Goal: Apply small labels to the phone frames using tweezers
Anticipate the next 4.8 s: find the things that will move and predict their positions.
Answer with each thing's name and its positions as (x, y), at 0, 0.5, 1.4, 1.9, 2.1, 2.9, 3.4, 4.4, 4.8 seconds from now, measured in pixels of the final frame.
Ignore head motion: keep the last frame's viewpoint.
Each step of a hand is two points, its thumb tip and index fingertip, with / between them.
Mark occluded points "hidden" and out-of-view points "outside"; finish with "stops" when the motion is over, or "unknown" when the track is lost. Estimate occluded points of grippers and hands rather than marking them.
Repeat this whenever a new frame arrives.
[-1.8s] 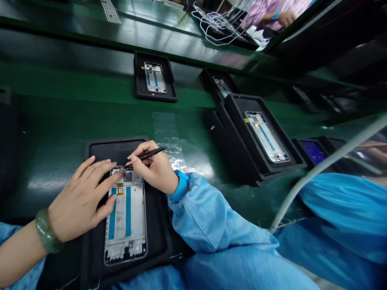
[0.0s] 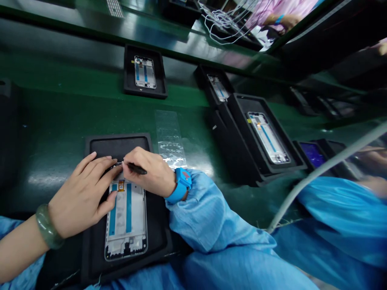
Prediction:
black tweezers: (135, 168) (142, 162) (136, 151) (135, 153) (142, 151) (149, 135) (151, 64) (192, 130) (219, 173)
black tray with phone frame: (126, 206) (126, 206) (126, 206) (126, 206) (126, 206) (127, 206) (101, 110) (26, 51) (26, 51)
black tray with phone frame: (145, 72) (145, 72) (145, 72) (145, 72) (145, 72) (145, 72) (135, 94) (121, 124) (122, 206)
left hand: (116, 192)/(122, 168) (116, 191)/(123, 167) (117, 191)/(123, 167) (117, 193)/(121, 168) (117, 193)/(122, 168) (115, 191)/(123, 168) (67, 164)/(54, 129) (75, 166)/(69, 142) (105, 187)/(109, 161)
right hand: (126, 161)/(125, 162) (125, 163)/(128, 162) (123, 154)/(127, 153) (124, 155)/(126, 153) (127, 153)/(130, 152) (142, 136)/(138, 134) (146, 74)/(150, 76) (141, 159)/(140, 153) (212, 161)/(189, 171)

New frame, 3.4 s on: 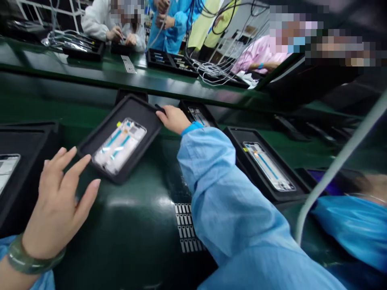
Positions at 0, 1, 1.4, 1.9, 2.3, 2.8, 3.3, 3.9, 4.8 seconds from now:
black tweezers: (159, 108) (194, 159) (220, 198) (219, 201) (199, 216) (198, 222) (219, 219) (230, 213) (223, 215)
black tray with phone frame: (121, 141) (75, 102) (75, 102) (75, 102) hidden hidden hidden hidden hidden
black tray with phone frame: (151, 131) (138, 153) (138, 228) (138, 223) stops
clear sheet of small labels: (184, 211) (184, 211) (184, 211) (189, 208) (192, 212) (193, 213) (202, 209) (203, 203) (206, 211)
left hand: (98, 185)/(96, 158) (98, 187)/(95, 167) (122, 207)/(127, 183) (186, 227)/(183, 199) (183, 226)/(183, 205) (185, 227)/(187, 213) (197, 211)/(191, 201) (194, 206)/(188, 185) (201, 209)/(191, 204)
right hand: (155, 115)/(158, 115) (153, 183)/(151, 178) (213, 186)/(195, 195) (209, 202)/(200, 195) (190, 227)/(187, 210) (192, 228)/(189, 215) (206, 216)/(205, 196) (213, 205)/(201, 196) (205, 209)/(203, 211)

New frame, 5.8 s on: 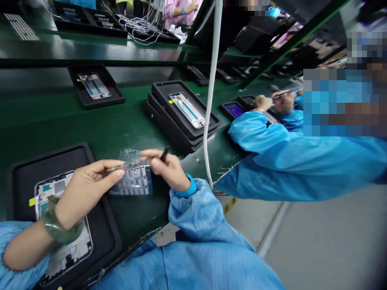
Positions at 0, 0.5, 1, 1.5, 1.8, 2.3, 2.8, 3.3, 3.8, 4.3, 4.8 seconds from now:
black tweezers: (163, 156) (174, 156) (163, 161) (159, 158) (158, 158) (158, 158) (146, 153) (74, 161) (67, 161) stops
clear sheet of small labels: (131, 171) (134, 175) (115, 150) stops
left hand: (126, 172)/(125, 164) (137, 212)/(137, 173) (142, 208)/(144, 187) (143, 209)/(144, 188) (143, 208)/(145, 188) (143, 208)/(145, 188) (127, 184)/(129, 175) (50, 206)/(56, 184) (58, 216)/(54, 189) (59, 217)/(54, 190) (57, 214)/(60, 185)
right hand: (150, 163)/(142, 156) (167, 155)/(166, 156) (151, 162)/(157, 161) (147, 162)/(154, 160) (146, 162)/(153, 160) (145, 162)/(152, 160) (134, 154)/(141, 152) (58, 167)/(72, 161) (42, 175)/(61, 167) (46, 173)/(62, 167) (47, 176)/(60, 169)

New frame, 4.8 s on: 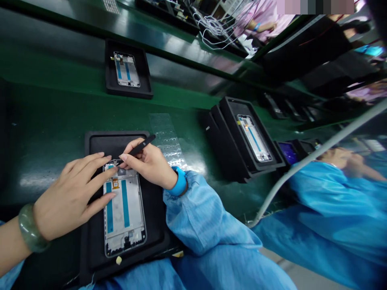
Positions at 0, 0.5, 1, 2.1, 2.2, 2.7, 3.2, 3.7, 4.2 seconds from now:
black tweezers: (137, 150) (140, 146) (136, 154) (131, 153) (132, 152) (130, 162) (133, 137) (154, 136) (140, 170)
black tray with phone frame: (124, 203) (124, 203) (124, 203) (124, 203) (124, 203) (124, 203) (120, 201) (129, 188) (129, 189)
left hand: (112, 194)/(119, 168) (114, 194)/(116, 166) (115, 195)/(116, 166) (115, 195)/(114, 164) (115, 195)/(114, 164) (115, 194)/(114, 164) (109, 174)/(105, 150) (111, 159)/(101, 128) (114, 168)/(109, 142)
right hand: (118, 158)/(125, 154) (124, 151)/(127, 146) (122, 159)/(122, 156) (117, 158)/(117, 155) (118, 157)/(119, 154) (119, 159)/(119, 159) (141, 134)/(135, 130) (157, 135)/(148, 126) (146, 160)/(134, 153)

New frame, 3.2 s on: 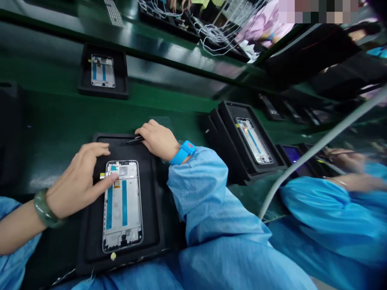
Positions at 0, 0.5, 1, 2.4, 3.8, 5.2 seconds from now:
black tweezers: (135, 139) (155, 139) (142, 171) (211, 129) (205, 183) (221, 189)
black tray with phone frame: (122, 200) (128, 187) (125, 194) (121, 81) stops
black tray with phone frame: (103, 72) (103, 72) (103, 72) (85, 66) (129, 186) (129, 186)
clear sheet of small labels: (169, 153) (169, 153) (169, 153) (169, 153) (169, 153) (176, 175)
left hand: (113, 173)/(109, 151) (115, 159)/(106, 131) (117, 168)/(113, 144) (99, 82)/(96, 89) (182, 227)/(182, 204) (182, 194)/(180, 192)
right hand: (143, 137)/(138, 133) (158, 137)/(150, 129) (147, 161)/(136, 155) (209, 117)/(199, 128) (192, 180)/(194, 181) (210, 184)/(206, 184)

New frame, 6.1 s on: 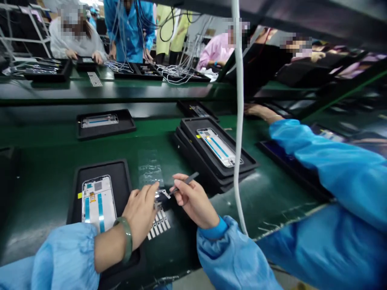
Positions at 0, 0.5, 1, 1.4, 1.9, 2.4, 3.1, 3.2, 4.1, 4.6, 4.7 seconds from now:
black tweezers: (184, 183) (140, 181) (118, 184) (113, 183) (108, 185) (108, 184) (106, 176) (105, 176) (104, 178) (110, 169) (110, 169)
clear sheet of small labels: (153, 187) (158, 179) stops
left hand: (155, 207)/(162, 185) (116, 197)/(119, 208) (94, 215)/(97, 195) (96, 218)/(94, 185) (92, 239)/(92, 200) (92, 227)/(92, 199) (87, 222)/(87, 206) (87, 222)/(87, 205) (88, 222)/(89, 201) (88, 216)/(93, 197) (88, 215)/(92, 197)
right hand: (173, 180)/(172, 177) (125, 181)/(127, 171) (99, 192)/(106, 183) (97, 188)/(103, 181) (93, 190)/(101, 181) (94, 189)/(101, 183) (91, 181)/(97, 176) (89, 181)/(96, 176) (88, 185)/(93, 180) (90, 177)/(95, 174) (91, 174)/(96, 169)

